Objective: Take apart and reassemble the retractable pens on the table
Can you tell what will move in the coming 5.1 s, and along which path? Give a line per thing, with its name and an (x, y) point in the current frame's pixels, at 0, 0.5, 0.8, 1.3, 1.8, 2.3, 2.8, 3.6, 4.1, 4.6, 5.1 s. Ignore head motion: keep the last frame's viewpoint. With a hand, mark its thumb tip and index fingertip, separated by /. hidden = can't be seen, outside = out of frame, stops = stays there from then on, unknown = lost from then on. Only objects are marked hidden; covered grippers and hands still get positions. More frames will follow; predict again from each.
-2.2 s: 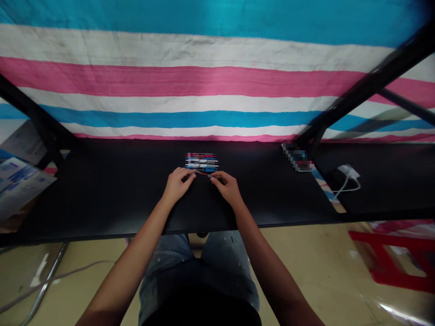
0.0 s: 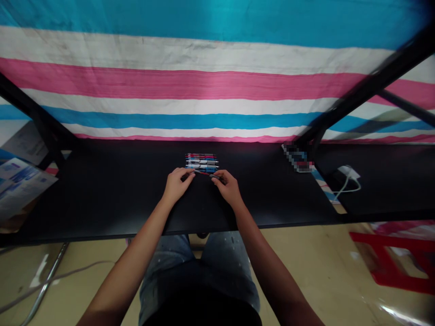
gray retractable pen with red refill: (198, 172) (198, 172) (198, 173) (200, 177) (200, 179) (201, 178) (200, 178) (201, 179) (202, 181) (202, 182) (200, 178)
gray pen grip section: (217, 178) (217, 178) (217, 179) (215, 177) (209, 180) stops
left hand: (193, 174)/(195, 171) (193, 174)/(194, 171) (194, 174)/(196, 171) (198, 180)/(201, 177) (200, 182)/(205, 179) (200, 181)/(204, 179) (201, 181)/(204, 179) (201, 182)/(204, 180) (202, 183)/(205, 181) (203, 183)/(205, 182) (201, 179)/(199, 177)
right hand: (213, 179)/(214, 176) (213, 178)/(213, 178) (212, 179)/(212, 178) (214, 178)/(211, 175) (212, 180)/(210, 179) (211, 181)/(211, 177) (211, 180)/(212, 177) (211, 180)/(211, 179) (211, 180)/(212, 184) (210, 179)/(213, 188) (212, 177)/(212, 185)

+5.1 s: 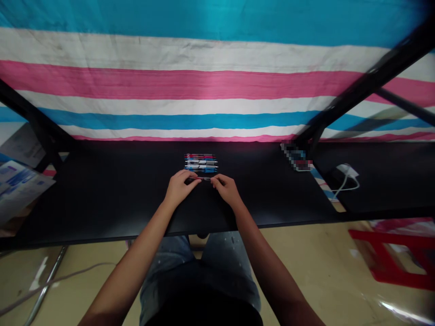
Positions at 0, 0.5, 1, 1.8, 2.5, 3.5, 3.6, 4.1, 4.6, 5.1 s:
gray retractable pen with red refill: (200, 178) (195, 177) (190, 177) (182, 171) (181, 172) (183, 173) stops
gray pen grip section: (208, 179) (205, 181) (201, 182) (193, 174) stops
left hand: (200, 179)/(198, 178) (179, 162)/(192, 174) (175, 161)/(181, 176) (162, 163)/(173, 169) (162, 166)/(169, 171) (167, 166)/(171, 171) stops

